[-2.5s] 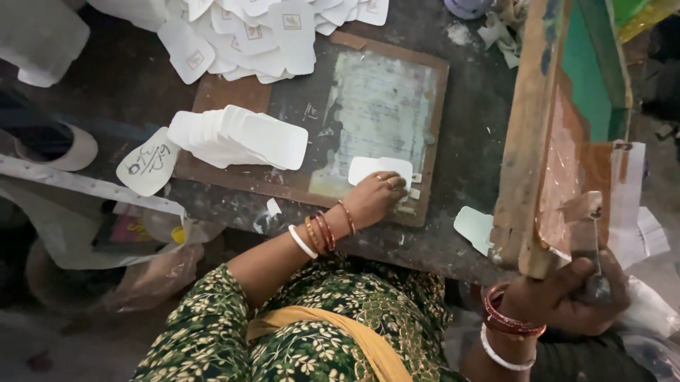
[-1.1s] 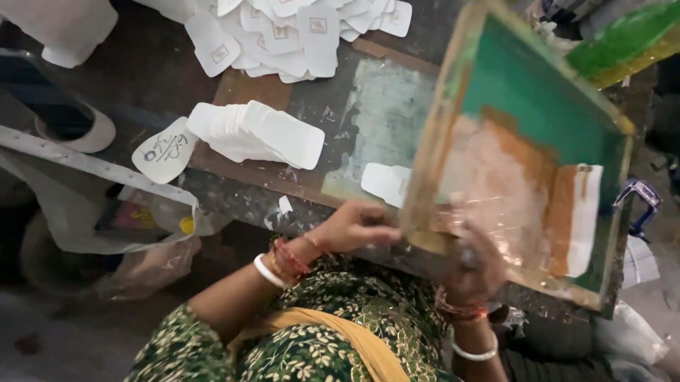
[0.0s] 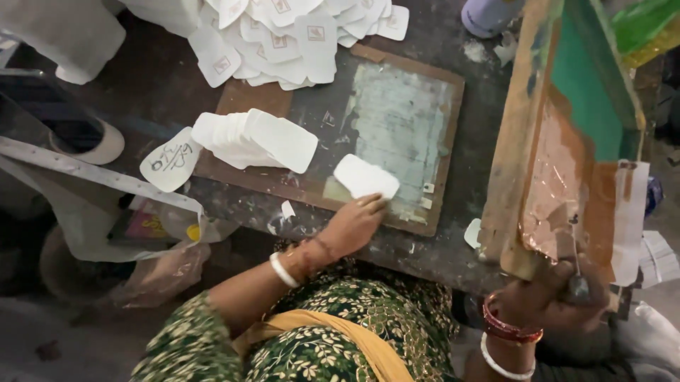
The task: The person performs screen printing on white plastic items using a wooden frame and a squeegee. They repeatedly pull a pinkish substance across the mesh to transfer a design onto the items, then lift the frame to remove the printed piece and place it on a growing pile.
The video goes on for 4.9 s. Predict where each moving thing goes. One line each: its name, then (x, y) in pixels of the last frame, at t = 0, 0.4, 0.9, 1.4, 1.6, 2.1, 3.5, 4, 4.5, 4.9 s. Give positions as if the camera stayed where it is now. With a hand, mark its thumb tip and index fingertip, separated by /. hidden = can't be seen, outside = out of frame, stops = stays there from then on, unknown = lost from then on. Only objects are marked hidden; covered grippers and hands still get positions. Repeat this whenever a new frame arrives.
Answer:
wooden screen printing frame with green mesh: (563, 149) (577, 150) (547, 156) (497, 180) (496, 179) (528, 160) (568, 157) (510, 158) (503, 174) (505, 163)
small ink-covered squeegee: (568, 246) (589, 245) (523, 249) (412, 165) (401, 216) (499, 244) (584, 252) (456, 231) (404, 188) (433, 234)
white plastic piece: (367, 178) (402, 176) (381, 190) (381, 190) (381, 190) (392, 201) hidden hidden hidden hidden
white plastic piece: hidden hidden hidden hidden hidden hidden (390, 188) (370, 187) stops
left hand: (374, 218)/(382, 208) (409, 211)/(417, 205) (408, 242)/(415, 239) (372, 247)/(350, 233) (370, 248)/(350, 232) (387, 196)/(381, 172) (403, 220)/(412, 214) (390, 227)/(385, 227) (371, 249)/(346, 234) (384, 261)/(367, 243)
right hand: (569, 265)/(579, 268) (591, 271)/(606, 269) (538, 249)/(539, 244) (410, 186)/(405, 175) (403, 239)/(392, 222) (501, 253)/(512, 246) (586, 275)/(599, 274) (460, 237)/(462, 225) (408, 204)/(397, 189) (439, 244)/(443, 240)

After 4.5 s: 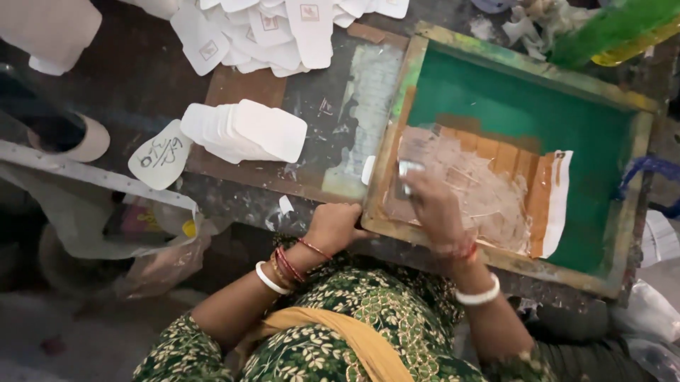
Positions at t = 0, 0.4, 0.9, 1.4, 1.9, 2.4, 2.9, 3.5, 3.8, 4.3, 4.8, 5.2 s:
wooden screen printing frame with green mesh: (510, 159) (515, 147) (571, 122) (585, 136) (610, 141) (619, 145) (605, 141) (506, 155) (499, 158) (506, 160) (545, 134) (555, 120)
small ink-covered squeegee: (409, 175) (440, 220) (598, 236) (609, 252) (637, 257) (647, 247) (612, 244) (436, 207) (418, 146) (421, 214) (521, 218) (558, 230)
white plastic piece: (368, 170) (368, 170) (387, 174) (301, 4) (301, 4) (301, 4) (301, 4) (301, 4) (301, 4) (301, 4) (301, 4) hidden
white plastic piece: hidden hidden hidden hidden (284, 140) (396, 156) (393, 175) (370, 168) (370, 168) (370, 168) (406, 182) (313, 3)
left hand: (375, 237)/(350, 222) (390, 248)/(372, 231) (369, 148)/(371, 145) (327, 196)/(333, 182) (304, 183)/(307, 172) (409, 196)/(413, 192) (408, 214)/(410, 214) (379, 233)/(353, 217) (377, 233)/(353, 219) (387, 239)/(365, 224) (388, 161)/(388, 157) (303, 109)/(293, 93)
right hand: (413, 191)/(402, 176) (446, 231)/(451, 226) (595, 264)/(612, 263) (609, 275)/(622, 275) (633, 287)/(650, 285) (655, 281)/(666, 283) (628, 270)/(637, 268) (434, 200)/(442, 202) (420, 154)/(424, 148) (420, 230)/(422, 217) (523, 234)/(534, 230) (561, 248)/(574, 246)

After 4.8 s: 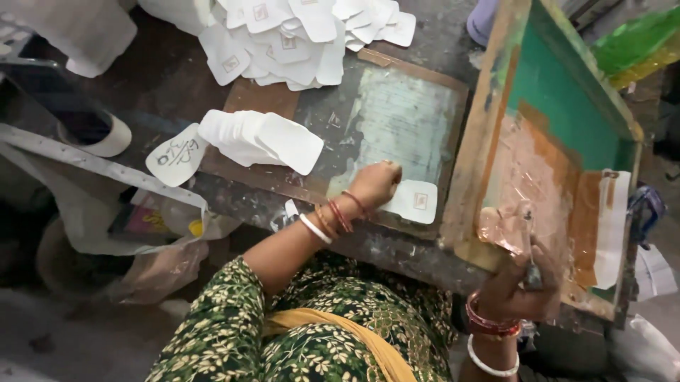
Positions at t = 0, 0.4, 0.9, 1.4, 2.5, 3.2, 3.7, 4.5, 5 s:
wooden screen printing frame with green mesh: (544, 159) (554, 147) (570, 157) (580, 167) (504, 178) (502, 174) (586, 159) (601, 161) (581, 159)
small ink-covered squeegee: (521, 239) (556, 252) (582, 257) (585, 264) (425, 223) (421, 233) (618, 278) (628, 271) (586, 254)
white plastic piece: (409, 199) (331, 28) stops
white plastic piece: hidden hidden (388, 168) (382, 182) (374, 187) (374, 187) (396, 196) (306, 46) (306, 46)
white plastic piece: hidden hidden hidden (343, 164) (343, 164) (343, 164) (343, 164) (394, 175) (394, 178)
left hand: (391, 179)/(392, 175) (315, 124)/(306, 108) (403, 203)/(413, 189) (395, 213)/(396, 209) (385, 248)/(362, 237) (381, 259)/(366, 249) (388, 175)/(390, 171) (407, 214)/(416, 206) (412, 238)/(418, 234)
right hand: (522, 254)/(533, 250) (559, 269)/(572, 268) (583, 281)/(596, 283) (586, 291)/(599, 288) (433, 225)/(434, 210) (425, 245)/(428, 236) (618, 310)/(637, 306) (630, 300)/(663, 307) (578, 275)/(587, 273)

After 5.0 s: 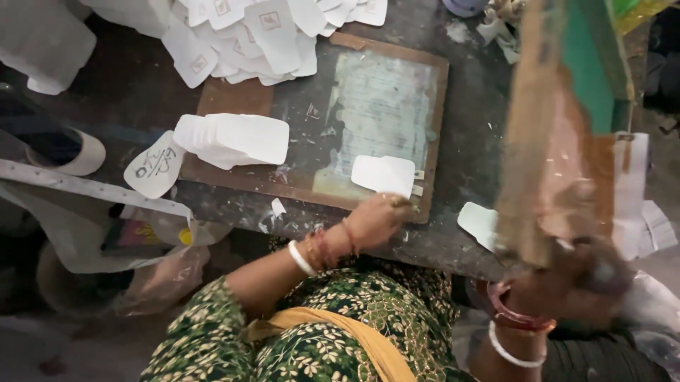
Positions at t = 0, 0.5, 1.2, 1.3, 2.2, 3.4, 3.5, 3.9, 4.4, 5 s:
wooden screen printing frame with green mesh: (568, 127) (493, 152) (489, 154) (488, 153) (551, 114) (575, 137) (580, 138) (581, 143) (564, 134) (567, 140)
small ink-covered squeegee: (579, 225) (433, 206) (395, 204) (401, 209) (567, 227) (603, 232) (604, 232) (609, 231) (576, 218) (582, 217)
white plastic piece: (384, 175) (384, 175) (384, 175) (384, 175) (272, 34) (393, 162) (394, 175) stops
left hand: (405, 224)/(411, 219) (371, 231)/(347, 220) (367, 233)/(347, 220) (369, 236)/(353, 224) (278, 58)/(252, 55) (402, 202)/(405, 193) (403, 207)/(410, 200) (400, 206)/(411, 203) (396, 221)/(403, 218) (401, 204)/(410, 198)
right hand: (572, 247)/(581, 244) (428, 201)/(442, 209) (401, 230)/(392, 212) (409, 233)/(406, 213) (565, 249)/(578, 245) (608, 257)/(618, 255) (612, 260)/(622, 256) (612, 260)/(623, 256) (583, 240)/(592, 238) (587, 245)/(603, 238)

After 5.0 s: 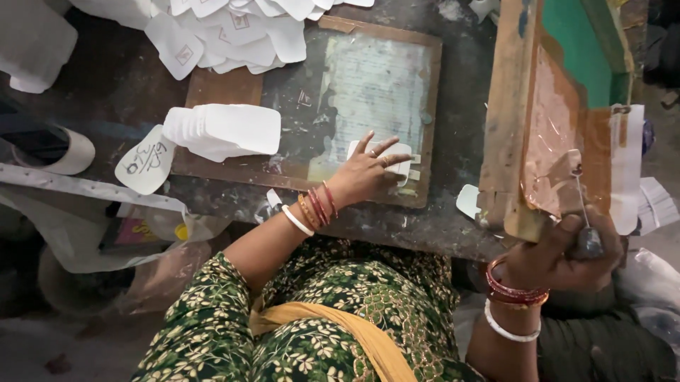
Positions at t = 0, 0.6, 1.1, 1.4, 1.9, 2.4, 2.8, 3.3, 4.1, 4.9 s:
wooden screen printing frame with green mesh: (558, 111) (488, 138) (481, 139) (492, 120) (572, 117) (574, 126) (589, 123) (592, 140) (541, 128) (477, 139)
small ink-covered squeegee: (574, 193) (405, 143) (381, 199) (434, 211) (614, 234) (608, 241) (619, 241) (635, 241) (525, 237) (390, 136)
stack of blank white plastic pieces: (222, 131) (222, 131) (222, 131) (222, 131) (222, 131) (230, 148) (256, 143) (262, 138) stops
white plastic piece: (379, 161) (331, 166) (331, 166) (331, 166) (381, 169) (262, 1) hidden hidden hidden hidden
white plastic piece: hidden hidden hidden hidden hidden hidden (290, 147) (354, 165) stops
left hand: (393, 187)/(402, 180) (365, 222)/(342, 210) (360, 226)/(339, 215) (381, 244)/(364, 228) (364, 155)/(363, 147) (206, 131)/(182, 119) (294, 147)/(287, 127) (370, 195)/(377, 184) (397, 233)/(405, 225) (357, 227)/(333, 215)
right hand: (578, 222)/(596, 214) (407, 149)/(404, 140) (391, 226)/(377, 207) (439, 213)/(446, 211) (607, 261)/(625, 263) (612, 269)/(609, 260) (633, 272)/(629, 254) (638, 267)/(654, 264) (530, 226)/(544, 224) (393, 148)/(384, 134)

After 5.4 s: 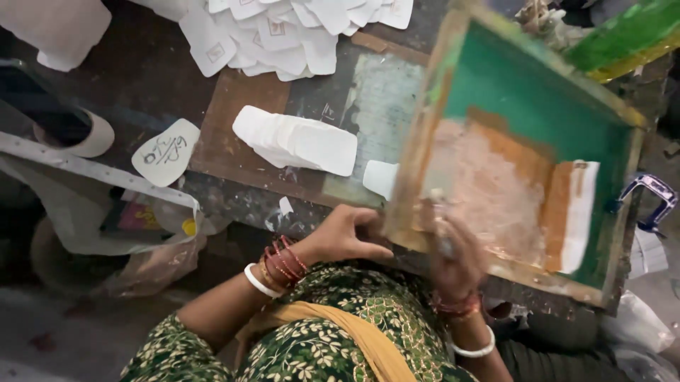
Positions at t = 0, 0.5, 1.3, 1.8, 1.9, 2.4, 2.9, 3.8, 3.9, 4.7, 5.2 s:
wooden screen printing frame with green mesh: (515, 154) (557, 158) (595, 151) (599, 154) (592, 152) (505, 165) (506, 156) (566, 133) (569, 139) (596, 150) (553, 144)
small ink-covered squeegee: (438, 221) (530, 255) (616, 256) (618, 255) (605, 250) (419, 170) (410, 208) (549, 240) (551, 242) (605, 248) (525, 240)
white plastic piece: (380, 178) (400, 166) (302, 10) (302, 10) (302, 10) (302, 10) (302, 10) hidden hidden hidden hidden
white plastic piece: hidden hidden (379, 168) (395, 173) (396, 175) (370, 167) (370, 167) (370, 167) (370, 167) hidden hidden
white plastic piece: hidden hidden hidden hidden hidden hidden hidden hidden (320, 144) (398, 172) (397, 173)
left hand: (386, 249)/(372, 234) (381, 144)/(381, 138) (395, 199)/(404, 187) (410, 207)/(419, 200) (409, 209)/(419, 204) (376, 236)/(351, 220) (378, 234)/(356, 219) (347, 161)/(341, 139) (345, 171)/(344, 157) (406, 206)/(422, 193) (416, 243)/(421, 236)
right hand: (436, 229)/(445, 223) (535, 260)/(548, 252) (611, 285)/(622, 283) (615, 288)/(631, 283) (608, 279)/(622, 277) (419, 173)/(415, 163) (417, 231)/(414, 212) (551, 256)/(566, 252) (553, 261)/(562, 257) (610, 276)/(624, 269) (534, 236)/(535, 229)

